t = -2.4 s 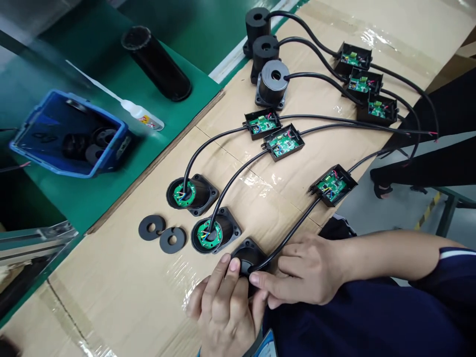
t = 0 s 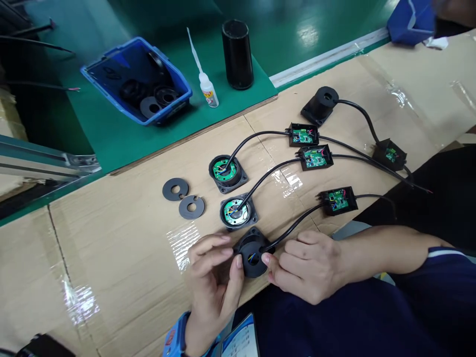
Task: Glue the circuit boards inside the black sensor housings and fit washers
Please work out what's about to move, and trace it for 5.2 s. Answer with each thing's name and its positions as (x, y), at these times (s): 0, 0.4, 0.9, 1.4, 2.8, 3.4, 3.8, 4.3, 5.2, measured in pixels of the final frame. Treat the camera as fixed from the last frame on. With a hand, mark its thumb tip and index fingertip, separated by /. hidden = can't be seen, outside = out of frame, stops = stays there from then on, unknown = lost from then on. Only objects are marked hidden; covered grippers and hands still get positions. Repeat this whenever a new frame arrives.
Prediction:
black notched washer: (192, 207) (192, 207) (192, 207) (192, 207) (192, 207) (223, 227) (229, 218) stops
left hand: (234, 257)/(226, 253) (227, 251)/(222, 244) (238, 228)/(233, 211) (208, 216)/(201, 197) unknown
right hand: (267, 270)/(275, 263) (275, 267)/(272, 263) (279, 256)/(275, 262) (276, 258)/(274, 259) (275, 266)/(277, 258) (278, 259)/(278, 260) (282, 252)/(280, 261) (261, 259)/(243, 230) (246, 228)/(254, 214)

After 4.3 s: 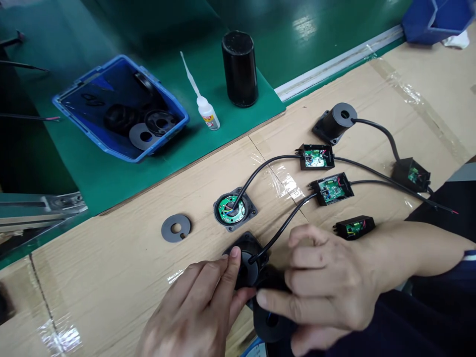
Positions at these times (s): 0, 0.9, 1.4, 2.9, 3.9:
black sensor housing with cable and circuit box: (246, 260) (250, 264) (251, 262) (244, 270) (244, 270)
black sensor housing with cable and circuit box: (234, 209) (234, 209) (234, 209) (235, 212) (227, 229)
left hand: (251, 283)/(242, 249) (248, 250)/(244, 241) (245, 252)/(238, 243) (236, 231)/(222, 203) (224, 249)/(228, 231)
right hand: (291, 349)/(263, 299) (266, 295)/(270, 263) (269, 290)/(274, 262) (268, 304)/(256, 282) (238, 218)/(245, 212)

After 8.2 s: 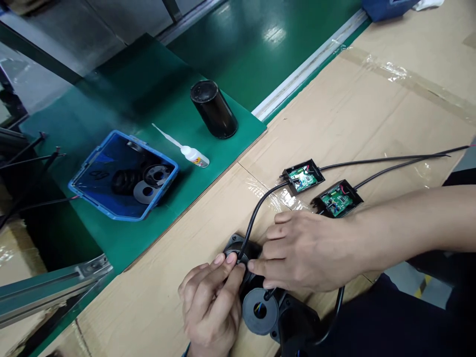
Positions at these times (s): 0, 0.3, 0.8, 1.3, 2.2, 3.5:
black sensor housing with cable and circuit box: (238, 258) (240, 256) (241, 262) (245, 262) (244, 276) (251, 267)
black notched washer: (260, 310) (260, 310) (260, 310) (262, 309) (263, 300) (259, 303)
left hand: (229, 272)/(246, 268) (234, 266)/(248, 265) (235, 265)/(247, 268) (238, 265)/(248, 268) (238, 266)/(247, 262) (246, 262)/(243, 266)
right hand: (263, 282)/(262, 264) (270, 244)/(265, 238) (237, 245)/(243, 243) outside/(279, 317) outside/(274, 331) outside

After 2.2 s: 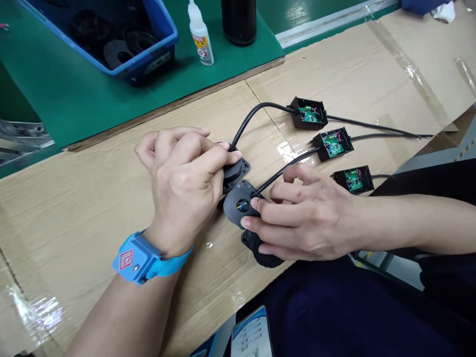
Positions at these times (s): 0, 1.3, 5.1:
black notched washer: (228, 168) (232, 163) (218, 165)
left hand: (229, 153)/(236, 162) (236, 156)/(231, 165) (273, 240)/(208, 199)
right hand: (264, 243)/(250, 222) (303, 266)/(302, 254) (362, 186)/(374, 123)

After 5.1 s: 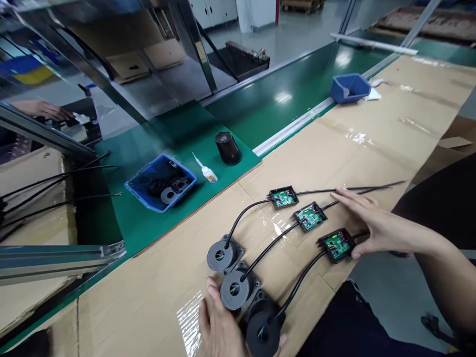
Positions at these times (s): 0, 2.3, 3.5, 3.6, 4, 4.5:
black sensor housing with cable and circuit box: (263, 325) hidden hidden hidden hidden (315, 155)
black sensor housing with cable and circuit box: (239, 288) hidden hidden hidden hidden (325, 138)
black sensor housing with cable and circuit box: (224, 255) hidden hidden hidden hidden (321, 119)
left hand: (275, 320)/(211, 291) outside outside outside outside outside/(35, 344)
right hand: (347, 248)/(335, 192) outside outside outside unknown

